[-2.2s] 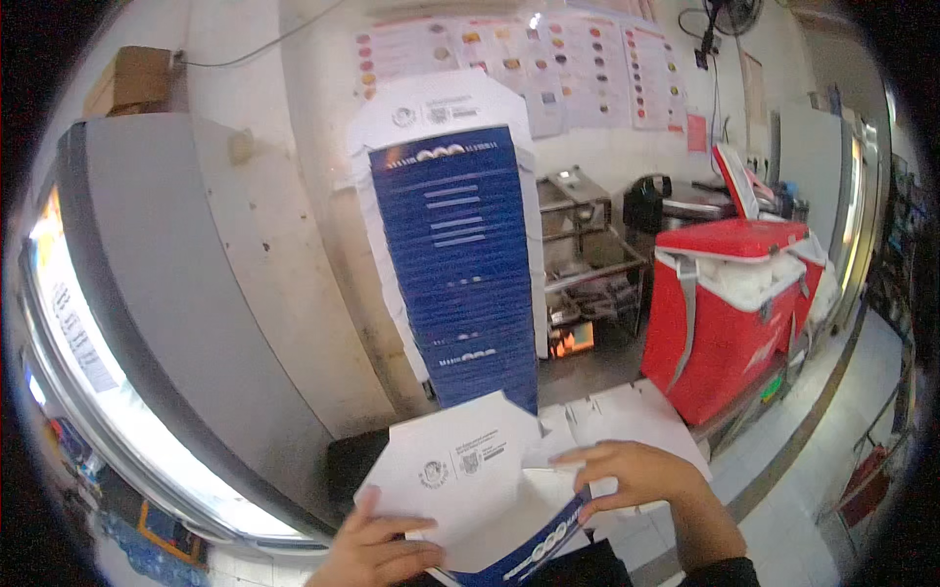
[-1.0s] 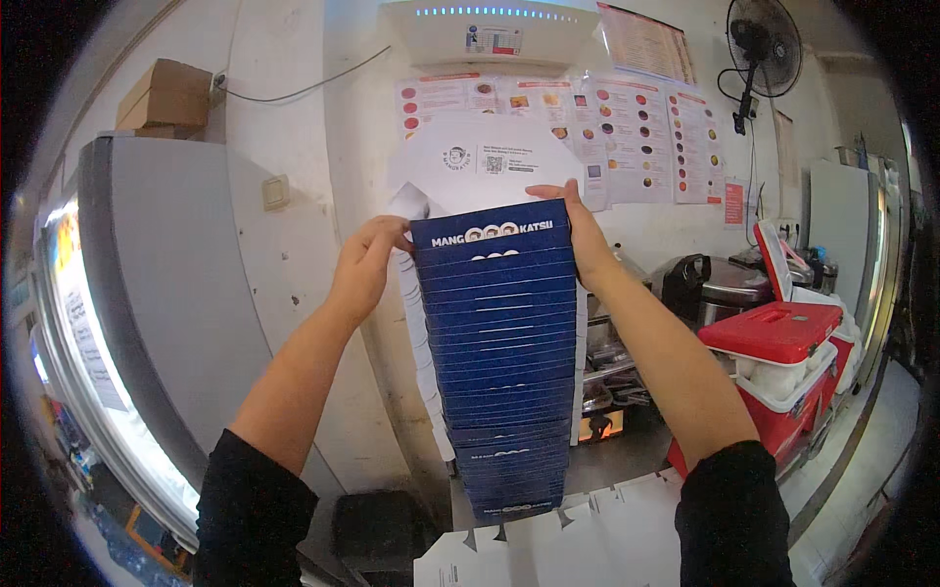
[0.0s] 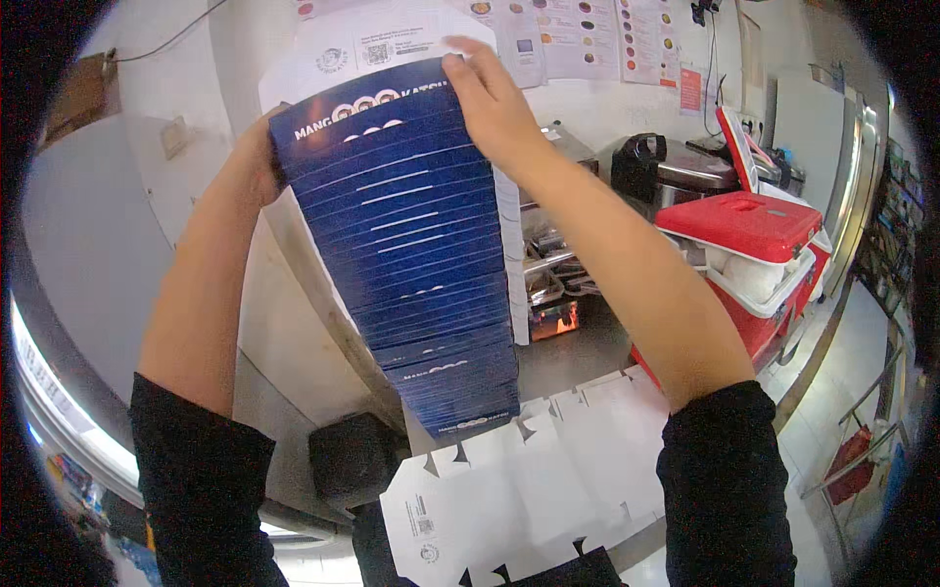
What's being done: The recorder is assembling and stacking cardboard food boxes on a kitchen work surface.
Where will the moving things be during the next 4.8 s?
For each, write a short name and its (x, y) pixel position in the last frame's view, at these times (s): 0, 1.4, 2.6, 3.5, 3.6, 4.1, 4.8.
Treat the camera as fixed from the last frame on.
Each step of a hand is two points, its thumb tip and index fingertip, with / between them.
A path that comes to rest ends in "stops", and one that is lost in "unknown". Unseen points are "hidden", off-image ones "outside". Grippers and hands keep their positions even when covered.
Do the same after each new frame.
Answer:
blue and white cardboard food box: (492, 502) (505, 502) (411, 524) (475, 511) (468, 502) (446, 485) (414, 539)
left hand: (293, 97)/(313, 109) (494, 579)/(508, 569) (451, 564)/(443, 534) (450, 578)/(444, 558) (451, 578)/(444, 556) (439, 571)/(437, 554) (392, 554)/(365, 515)
right hand: (444, 63)/(433, 63) (572, 454)/(560, 440) (490, 576)/(494, 558) (481, 552)/(493, 535) (472, 558)/(478, 541) (515, 523)/(536, 458) outside

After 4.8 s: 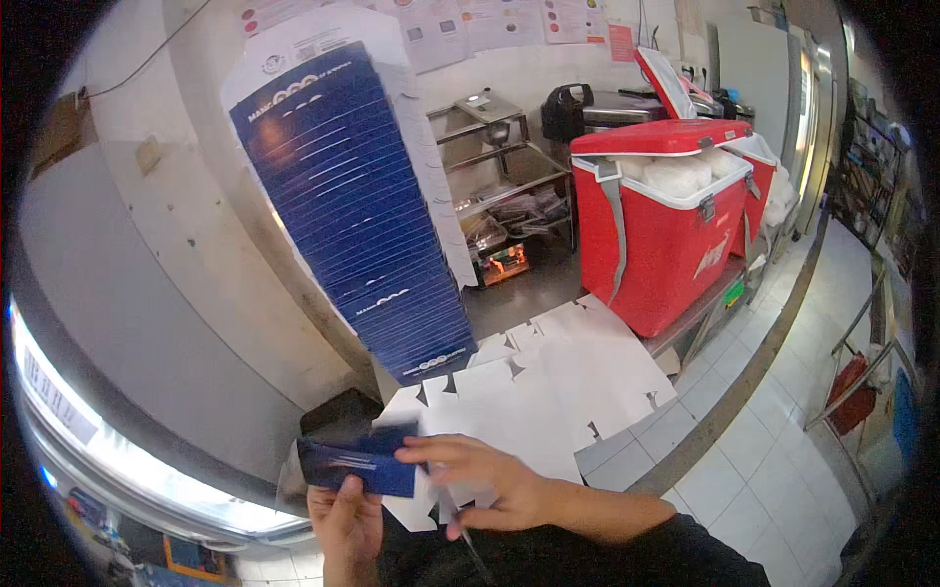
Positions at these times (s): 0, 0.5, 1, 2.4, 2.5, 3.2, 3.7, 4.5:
blue and white cardboard food box: (374, 467) (363, 489) (379, 481) (293, 70) (287, 9) (272, 38) (288, 59) (275, 69)
left hand: (353, 481)/(327, 447) (406, 508)/(368, 464) (429, 510)/(403, 471) (177, 309)/(134, 276) (185, 257)/(149, 223) (219, 103)/(202, 98) (213, 126)/(217, 126) (224, 115)/(239, 115)
right hand: (448, 533)/(415, 496) (448, 517)/(431, 491) (455, 501)/(444, 481) (473, 157)/(474, 119) (430, 75)/(430, 39) (313, 33)/(329, 36) (343, 1)/(341, 10) (352, 30)/(346, 38)

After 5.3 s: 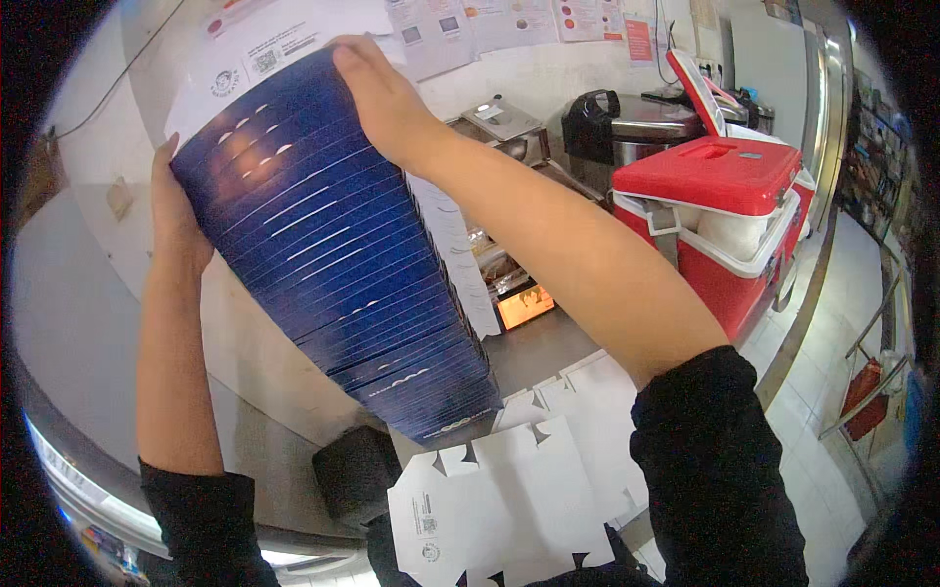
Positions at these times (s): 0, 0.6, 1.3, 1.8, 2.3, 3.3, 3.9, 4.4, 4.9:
blue and white cardboard food box: (261, 81) (244, 94) hidden hidden hidden hidden hidden hidden hidden
bunch of flat white box blanks: (496, 503) (496, 503) (517, 484) (588, 463) (521, 534) (502, 553) stops
pile of flat white box blanks: (599, 418) (599, 418) (599, 418) (599, 418) (518, 521) (491, 532) stops
left hand: (179, 133)/(228, 119) (351, 492)/(331, 466) (438, 551)/(398, 521) (505, 541)/(482, 503) (446, 568)/(404, 539) (504, 512)/(487, 476) (509, 493)/(491, 469) (509, 505)/(504, 501) (506, 494)/(493, 487)
right hand: (343, 50)/(328, 49) (564, 432)/(561, 411) (613, 459)/(619, 417) (669, 438)/(684, 399) (612, 518)/(611, 485) (561, 478)/(563, 467) (566, 494)/(561, 487) (542, 449)/(532, 434) (555, 455)/(552, 453)

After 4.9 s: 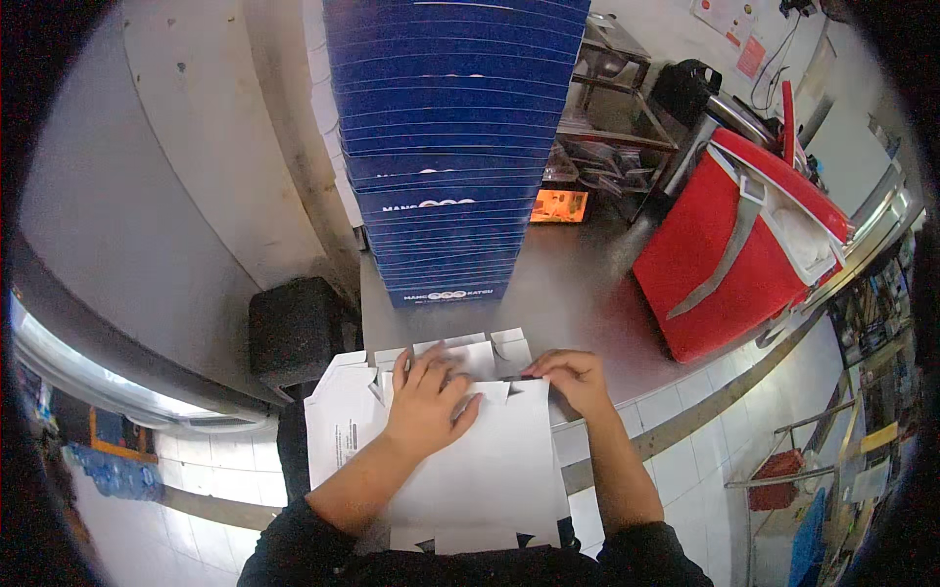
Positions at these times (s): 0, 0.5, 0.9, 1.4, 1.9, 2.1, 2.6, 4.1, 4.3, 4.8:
left hand: (472, 400)/(463, 387) (472, 406)/(462, 390) (475, 407)/(465, 397) (473, 407)/(468, 394) (473, 409)/(471, 399) (473, 408)/(471, 398) (472, 411)/(471, 400) (472, 423)/(469, 406) (471, 422)/(469, 405) (471, 410)/(470, 389)
right hand: (538, 374)/(536, 370) (546, 348)/(538, 341) (538, 363)/(525, 339) (527, 364)/(527, 339) (522, 365)/(527, 341) (530, 363)/(531, 348) (542, 360)/(537, 356) (523, 365)/(520, 340) (523, 364)/(524, 341) (542, 382)/(545, 376)

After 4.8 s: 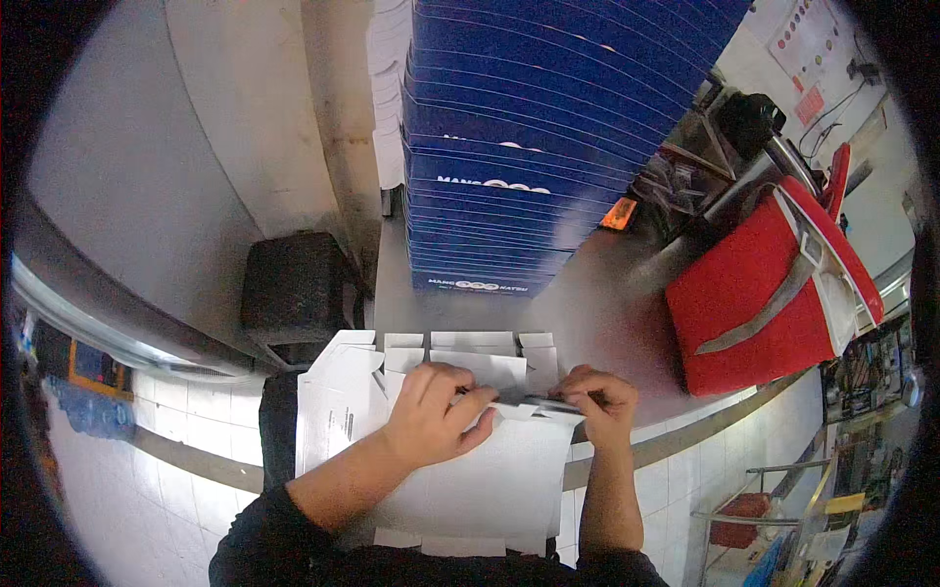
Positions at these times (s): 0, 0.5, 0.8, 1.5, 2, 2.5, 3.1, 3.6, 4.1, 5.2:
left hand: (484, 415)/(491, 395) (484, 420)/(488, 407) (484, 419)/(488, 406) (483, 417)/(489, 406) (486, 418)/(492, 405) (486, 409)/(491, 391) (482, 419)/(488, 406) (488, 414)/(489, 396) (479, 421)/(486, 411) (485, 423)/(490, 414)
right hand: (563, 396)/(568, 391) (547, 374)/(548, 344) (541, 380)/(547, 350) (541, 375)/(552, 349) (554, 375)/(554, 353) (571, 389)/(571, 388) (550, 376)/(549, 346) (572, 399)/(572, 394) (556, 370)/(553, 343) (557, 359)/(558, 348)

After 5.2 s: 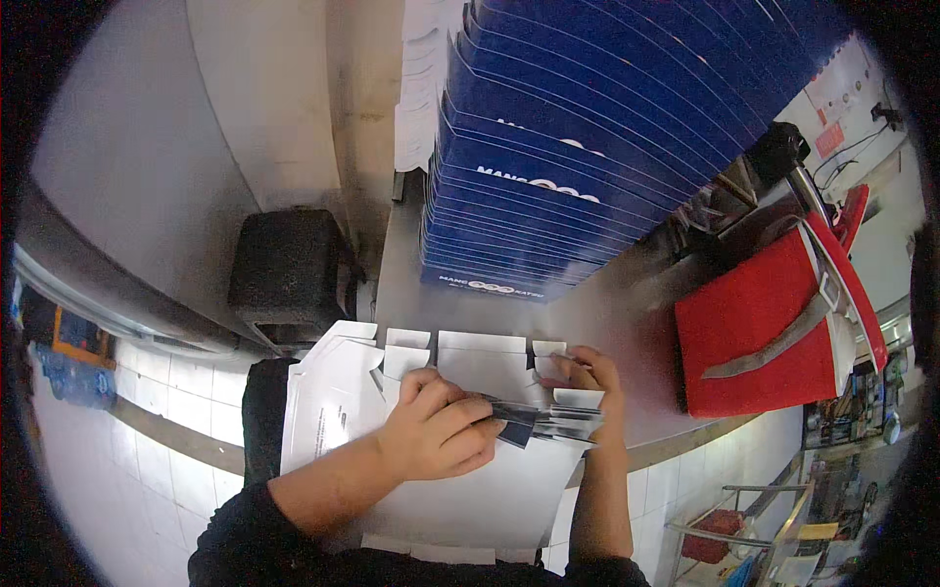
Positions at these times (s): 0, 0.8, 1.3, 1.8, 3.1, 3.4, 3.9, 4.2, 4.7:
bunch of flat white box blanks: (438, 480) (436, 482) (438, 479) (440, 478) (439, 479) (440, 478) (457, 459) (459, 468) (377, 478)
left hand: (486, 434)/(494, 427) (486, 435)/(503, 421) (488, 420)/(490, 401) (484, 431)/(488, 413) (484, 426)/(490, 409) (485, 424)/(491, 405) (464, 398)/(461, 319) (302, 417)/(286, 347) (255, 487)/(249, 423)
right hand: (562, 368)/(563, 356) (571, 392)/(576, 379) (574, 422)/(584, 422) (552, 382)/(559, 350) (574, 370)/(563, 368) (585, 385)/(580, 379) (565, 439)/(579, 405) (586, 455)/(598, 416) (510, 513)/(502, 471)

